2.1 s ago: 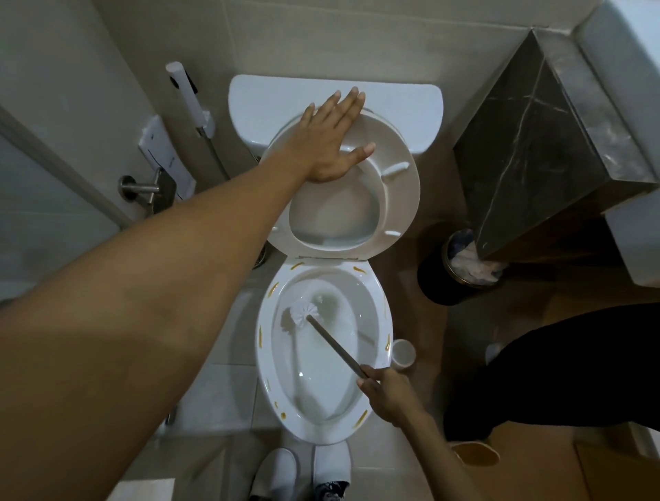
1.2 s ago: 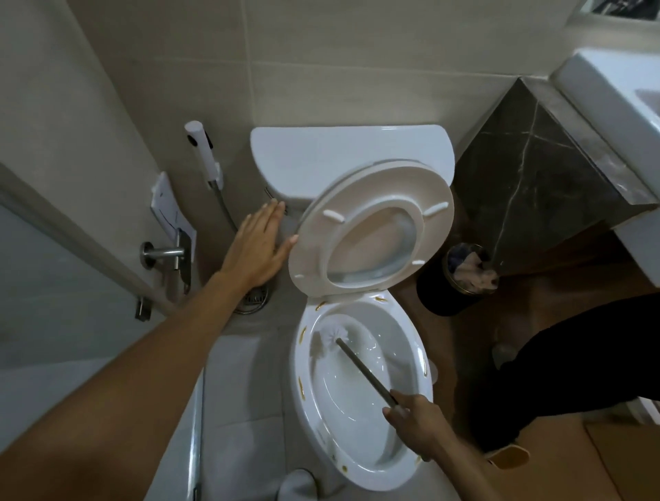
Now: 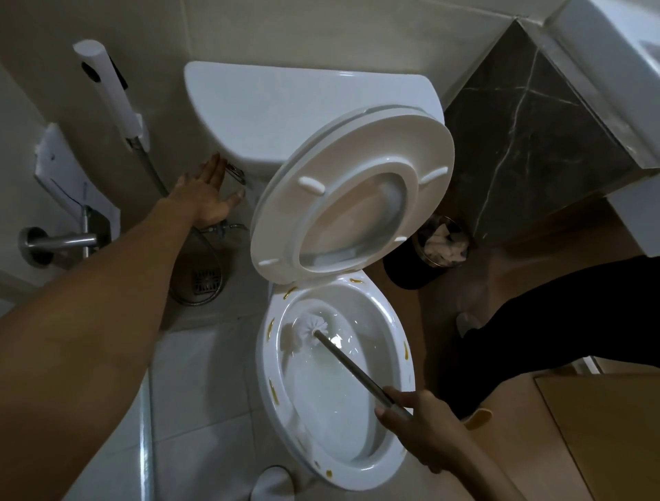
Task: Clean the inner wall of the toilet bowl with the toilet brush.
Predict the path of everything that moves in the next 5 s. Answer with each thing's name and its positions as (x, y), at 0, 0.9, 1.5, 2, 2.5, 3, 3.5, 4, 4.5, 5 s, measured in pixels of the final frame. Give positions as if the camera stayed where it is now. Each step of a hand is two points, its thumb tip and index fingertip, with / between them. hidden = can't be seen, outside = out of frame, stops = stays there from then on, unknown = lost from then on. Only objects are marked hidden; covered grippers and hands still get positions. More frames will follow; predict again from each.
toilet brush with white bristles and metal handle: (359, 374) (363, 382) (356, 371) (342, 375) (339, 380) (340, 377) (342, 377) (341, 377) (346, 382) (363, 391)
left hand: (243, 192)/(223, 158) (243, 194)/(223, 160) (246, 196)/(223, 160) (246, 195)/(222, 160) (246, 194)/(222, 160) (247, 196)/(222, 161) (247, 195)/(222, 162) (247, 196)/(221, 163) (245, 192)/(221, 159) (225, 200)/(194, 165)
right hand: (377, 404)/(378, 384) (377, 412)/(381, 391) (374, 389)/(368, 383) (354, 390)/(352, 386) (352, 395)/(351, 392) (351, 393)/(350, 390) (353, 393)/(351, 389) (352, 393)/(351, 387) (356, 395)/(356, 390) (382, 410)/(374, 402)

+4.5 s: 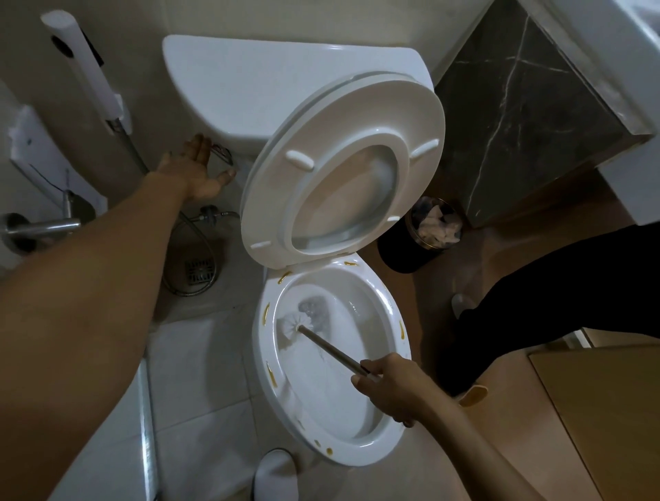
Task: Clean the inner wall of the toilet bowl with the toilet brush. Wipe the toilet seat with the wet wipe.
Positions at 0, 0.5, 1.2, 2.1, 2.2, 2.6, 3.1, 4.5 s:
toilet brush with white bristles and metal handle: (342, 358) (358, 365) (417, 381) (505, 357) (509, 349) (511, 320) (478, 360) (455, 329)
left hand: (233, 173)/(207, 140) (212, 179)/(178, 144) (389, 127)/(359, 68) (458, 125)/(437, 75) (462, 127)/(440, 77) (467, 131)/(440, 81) (466, 135)/(442, 79) (461, 136)/(442, 77)
right hand: (352, 370)/(353, 366) (378, 383)/(370, 377) (459, 400)/(450, 396) (554, 382)/(573, 398) (565, 380)/(553, 380) (548, 358)/(538, 349) (491, 369)/(491, 383) (464, 322)/(479, 296)

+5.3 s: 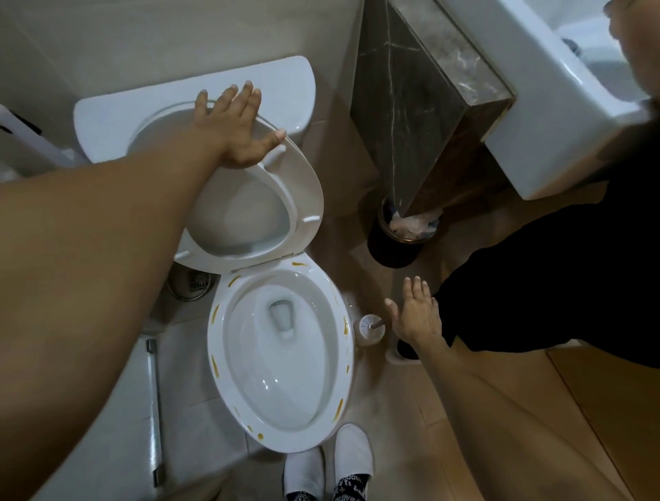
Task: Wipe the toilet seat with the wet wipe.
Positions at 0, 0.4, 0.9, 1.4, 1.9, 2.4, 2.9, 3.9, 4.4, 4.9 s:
left hand: (282, 131)/(256, 87) (229, 98)/(198, 45) (48, 127)/outside outside outside unknown
right hand: (391, 296)/(411, 275) (372, 225)/(393, 198) (210, 111)/(239, 63) (3, 216)/(20, 156) outside outside outside outside outside outside

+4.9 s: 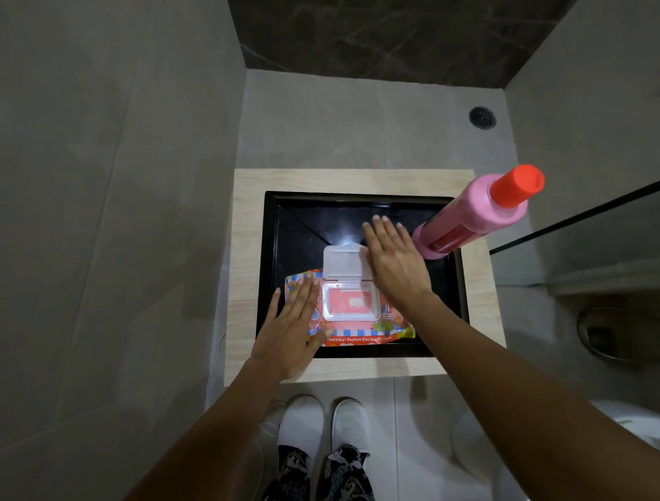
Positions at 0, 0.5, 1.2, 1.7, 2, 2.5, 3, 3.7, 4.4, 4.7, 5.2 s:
white wet wipe: hidden hidden hidden hidden hidden hidden hidden hidden (366, 301) (368, 298) (384, 268)
left hand: (332, 327)/(311, 277) (345, 313)/(330, 267) (347, 316)/(330, 266) (351, 315)/(330, 265) (353, 316)/(332, 264) (352, 317)/(333, 265) (352, 318)/(333, 266) (356, 314)/(332, 264) (366, 318)/(341, 263) (366, 310)/(345, 259) (365, 312)/(349, 264)
right hand: (366, 246)/(373, 227) (365, 260)/(363, 234) (362, 316)/(367, 313) (363, 307)/(366, 306) (368, 304)/(372, 297) (363, 311)/(371, 312) (363, 310)/(369, 311) (373, 303)/(374, 291) (369, 302)/(368, 300) (372, 295)/(374, 295) (413, 258)/(409, 254)

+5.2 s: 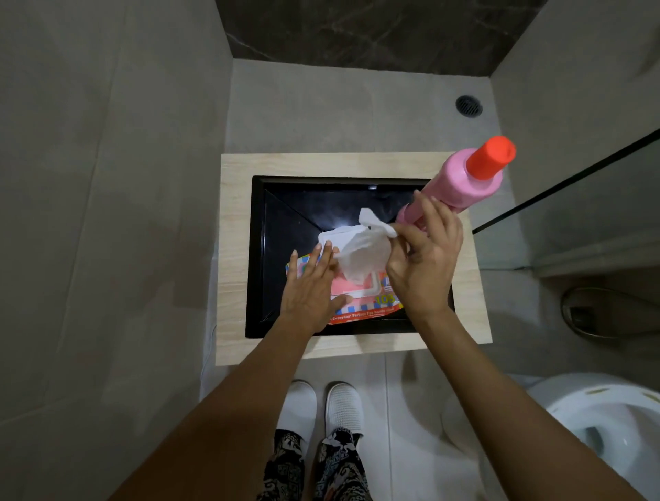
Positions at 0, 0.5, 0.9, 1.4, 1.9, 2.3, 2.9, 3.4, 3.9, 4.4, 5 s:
colorful wet wipes pack with flip lid: (348, 286) (351, 284) (351, 283) (349, 286) (350, 283) (350, 282) (346, 282) (347, 282) (350, 283) (347, 281) (333, 274)
white wet wipe: (368, 243) (392, 234) (403, 231) (406, 258) (448, 251) (413, 270) (408, 266) (408, 265) (412, 270) (410, 273) (404, 277)
left hand: (352, 289)/(336, 244) (353, 290)/(332, 242) (363, 291)/(343, 239) (378, 274)/(389, 240) (322, 294)/(335, 258) (356, 295)/(338, 262) (350, 284)/(348, 282) (367, 271)/(355, 209) (359, 306)/(359, 268) (367, 326)/(359, 293) (357, 325)/(353, 293)
right hand: (395, 231)/(391, 229) (422, 229)/(420, 218) (430, 227)/(429, 212) (430, 257)/(423, 249) (467, 260)/(462, 248) (420, 278)/(424, 278) (411, 290)/(418, 279) (410, 289)/(416, 280) (419, 288)/(422, 283) (412, 300)/(418, 286) (399, 301)/(410, 281)

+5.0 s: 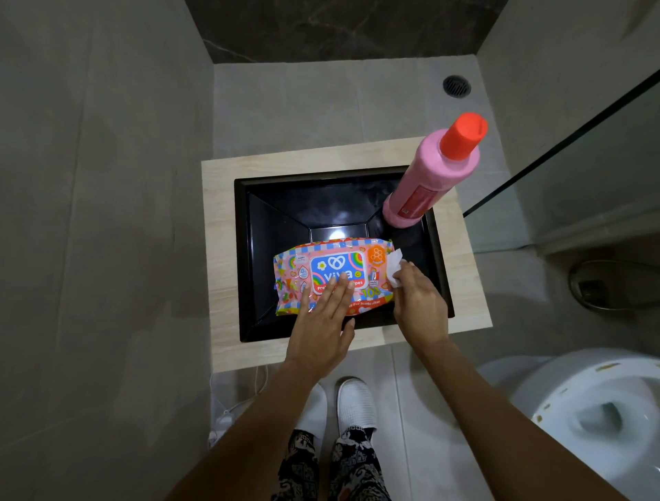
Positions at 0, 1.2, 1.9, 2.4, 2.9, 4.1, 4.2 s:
white wet wipe: (395, 268) (485, 276) outside outside (536, 473) outside outside
left hand: (350, 320)/(345, 288) (419, 284)/(402, 240) outside/(641, 352) (605, 488)/(615, 452) (539, 481)/(554, 460) (522, 471)/(547, 455) (519, 469)/(546, 454)
right hand: (392, 292)/(401, 271) (501, 321)/(502, 279) outside outside outside/(540, 488) outside/(554, 500) outside

